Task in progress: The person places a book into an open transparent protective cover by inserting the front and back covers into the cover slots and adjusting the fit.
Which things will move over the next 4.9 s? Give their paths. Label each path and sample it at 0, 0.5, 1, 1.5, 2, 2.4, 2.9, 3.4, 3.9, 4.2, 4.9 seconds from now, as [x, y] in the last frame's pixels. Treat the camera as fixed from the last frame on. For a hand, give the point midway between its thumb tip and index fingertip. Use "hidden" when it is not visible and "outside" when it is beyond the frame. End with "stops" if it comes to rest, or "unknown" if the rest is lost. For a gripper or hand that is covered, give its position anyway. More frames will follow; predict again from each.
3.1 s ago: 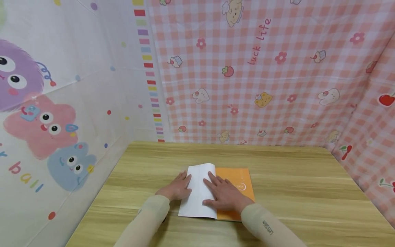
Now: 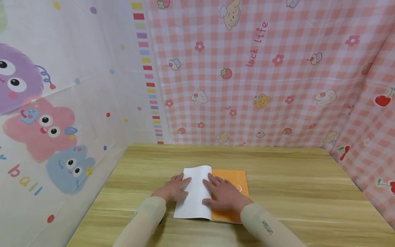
transparent plastic book cover: [176, 194] [176, 194] [176, 194] [176, 195] [192, 202] [207, 207] [226, 216] stops
left hand: [189, 182] [188, 182] [189, 182] [193, 182] [207, 187] [206, 187] [208, 191] [217, 193] [223, 191] [224, 191] [237, 188]
right hand: [202, 187] [199, 189] [199, 190] [199, 188] [203, 186] [209, 186] [231, 178] [244, 175] [247, 178] stops

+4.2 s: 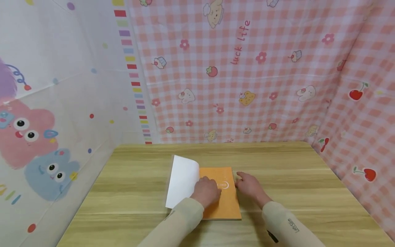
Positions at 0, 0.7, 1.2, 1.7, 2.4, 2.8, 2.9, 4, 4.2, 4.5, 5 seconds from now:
orange and white paperback book: [202, 191] [207, 189] [207, 189] [208, 189] [203, 190] [201, 188] [200, 188] [192, 185] stops
left hand: [213, 187] [226, 184] [229, 182] [231, 187] [213, 164] [202, 162] [201, 162] [195, 159] [194, 159] [193, 158] [190, 158]
right hand: [236, 174] [239, 174] [239, 173] [239, 174] [233, 177] [226, 178] [224, 178] [201, 162] [200, 163] [198, 164] [197, 167]

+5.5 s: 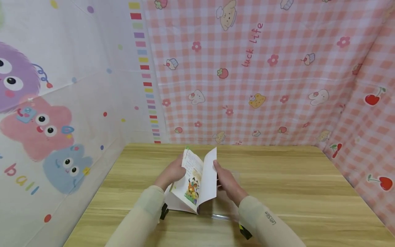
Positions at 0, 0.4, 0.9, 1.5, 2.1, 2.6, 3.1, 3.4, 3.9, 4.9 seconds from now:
transparent plastic book cover: [223, 204] [223, 204] [223, 204] [223, 204] [223, 204] [232, 184] [239, 183] stops
left hand: [185, 161] [178, 175] [182, 179] [204, 169] [213, 173] unknown
right hand: [210, 167] [210, 167] [210, 166] [210, 167] [214, 169] [218, 183] [223, 185] [223, 184] [223, 180] [226, 181]

